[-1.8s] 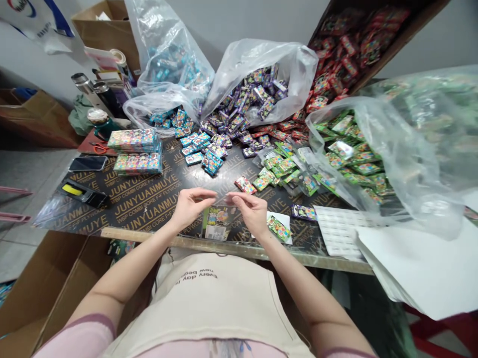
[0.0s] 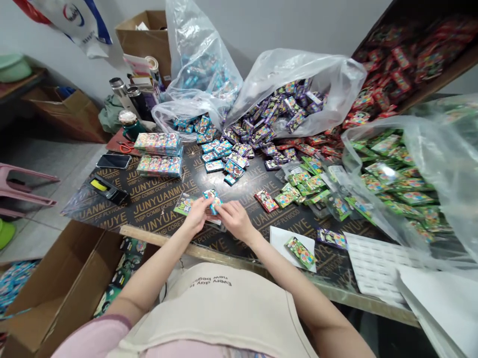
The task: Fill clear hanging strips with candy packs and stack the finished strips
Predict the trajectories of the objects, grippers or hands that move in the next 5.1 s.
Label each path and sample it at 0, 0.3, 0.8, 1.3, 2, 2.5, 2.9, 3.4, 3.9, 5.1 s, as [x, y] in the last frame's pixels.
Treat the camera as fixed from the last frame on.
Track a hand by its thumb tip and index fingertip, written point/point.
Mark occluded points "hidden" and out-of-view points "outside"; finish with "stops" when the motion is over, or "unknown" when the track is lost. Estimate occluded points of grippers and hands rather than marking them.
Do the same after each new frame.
clear hanging strip with printed card: [190, 208] [190, 208] [201, 211] [207, 210] [209, 215] [205, 219] [200, 220] [211, 219] [209, 220] [212, 217]
blue candy pack: [213, 203] [224, 218] [233, 215] [231, 213] [234, 218] [233, 219] [233, 221] [232, 223] hidden hidden
purple candy pack: hidden hidden hidden hidden [242, 159] [241, 216] [243, 217] [252, 215] [248, 219] hidden
left hand: [214, 197]/[215, 199] [228, 218]/[228, 216] [207, 229]/[219, 202] [215, 225]/[219, 193] [228, 234]/[240, 213] [222, 236]/[231, 222] [219, 237]/[228, 226] [228, 233]/[236, 208] [229, 233]/[235, 206] [224, 232]/[229, 198]
right hand: [220, 211]/[214, 206] [226, 233]/[223, 203] [236, 224]/[234, 206] [229, 229]/[237, 197] [240, 162]/[244, 161] [241, 222]/[239, 196] [242, 230]/[238, 203] [236, 225]/[231, 213] [243, 221]/[253, 203] [255, 204]/[262, 185]

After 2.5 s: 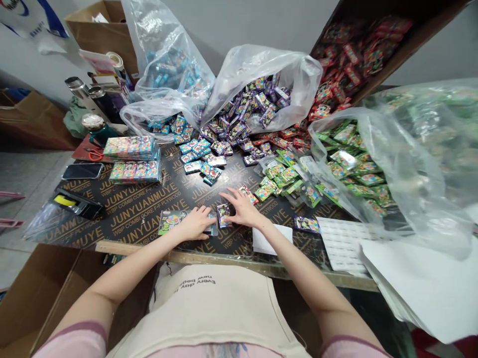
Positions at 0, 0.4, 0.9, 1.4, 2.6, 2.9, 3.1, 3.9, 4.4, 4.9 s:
clear hanging strip with printed card: [187, 223] [182, 224] [190, 224] [188, 224] [194, 221] [190, 222] [187, 222] [200, 221] [201, 219] [197, 221]
red candy pack: [249, 195] [249, 195] [249, 195] [249, 195] [242, 193] [233, 202] [236, 207] [227, 222] [223, 217] [219, 218]
green candy pack: hidden hidden hidden hidden hidden [267, 194] [267, 194] [267, 194] [267, 194] [243, 198]
left hand: [207, 236]/[215, 222] [204, 238]/[212, 226] [211, 234]/[215, 208] [212, 233]/[215, 206] [208, 233]/[209, 199] [205, 233]/[207, 201] [203, 231]/[203, 199] [212, 235]/[212, 197] [215, 230]/[211, 192] [225, 221]/[218, 203]
right hand: [224, 220]/[221, 195] [226, 228]/[219, 202] [216, 226]/[213, 213] [225, 220]/[233, 201] [236, 201]/[241, 182] [226, 211]/[235, 189] [236, 220]/[231, 193] [229, 236]/[219, 208] [225, 225]/[231, 197] [238, 212]/[252, 178]

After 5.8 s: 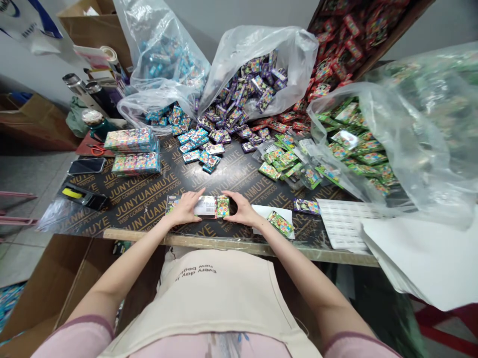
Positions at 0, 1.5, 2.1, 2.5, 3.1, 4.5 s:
clear hanging strip with printed card: [192, 206] [193, 203] [189, 203] [207, 197] [218, 211] [223, 217]
green candy pack: [223, 206] [232, 193] [221, 202] [213, 175] hidden hidden
left hand: [201, 219]/[206, 188] [204, 215]/[197, 180] [201, 215]/[200, 181] [210, 194]/[200, 176] [210, 188]/[211, 184] [223, 198]/[224, 198]
right hand: [224, 216]/[222, 192] [217, 208]/[212, 208] [223, 211]/[217, 189] [226, 182]/[233, 167] [229, 185]/[232, 177] [231, 197]/[225, 194]

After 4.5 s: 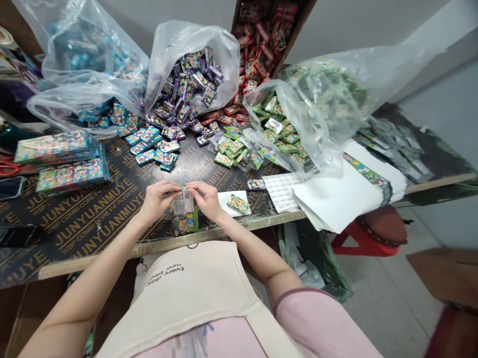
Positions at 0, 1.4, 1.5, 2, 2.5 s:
small white label sheet: [233, 204] [246, 205] [244, 201] [233, 200] [233, 209]
left hand: [181, 193]/[182, 192] [239, 221]/[229, 192] [230, 202]/[217, 181] [220, 194]/[215, 194] [222, 199]/[214, 198]
right hand: [188, 190]/[183, 189] [257, 203]/[252, 194] [255, 201]/[251, 193] [247, 194]/[245, 194] [243, 196]/[243, 198]

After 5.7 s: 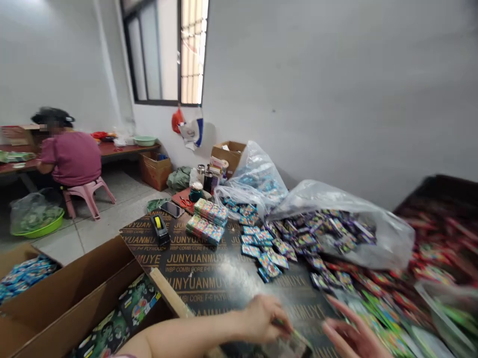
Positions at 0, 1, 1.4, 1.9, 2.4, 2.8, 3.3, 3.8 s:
clear hanging strip with printed card: [288, 345] [282, 345] [271, 288] [275, 327] [267, 335] [268, 334] [267, 333] [213, 227]
left hand: [287, 336]/[292, 330] [285, 329]/[281, 323] [250, 267]/[243, 256] [272, 303]/[273, 294] [269, 309]/[271, 311] [265, 309]/[268, 307] [272, 319]/[265, 302] [218, 239]/[224, 238]
right hand: [320, 315]/[319, 292] [281, 317]/[282, 288] [304, 321]/[320, 319] [280, 316]/[296, 286] [297, 306]/[298, 304] [270, 301]/[277, 312] [269, 298]/[278, 298] [296, 311]/[294, 308]

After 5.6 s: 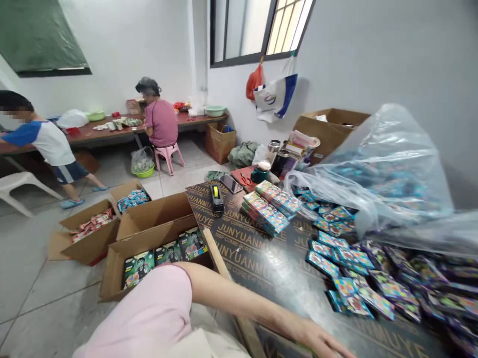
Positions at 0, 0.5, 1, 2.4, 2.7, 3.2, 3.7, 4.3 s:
clear hanging strip with printed card: hidden hidden outside outside outside outside outside [299, 306]
blue candy pack: hidden hidden hidden [380, 314] [380, 314] [380, 314] [380, 314] [355, 301]

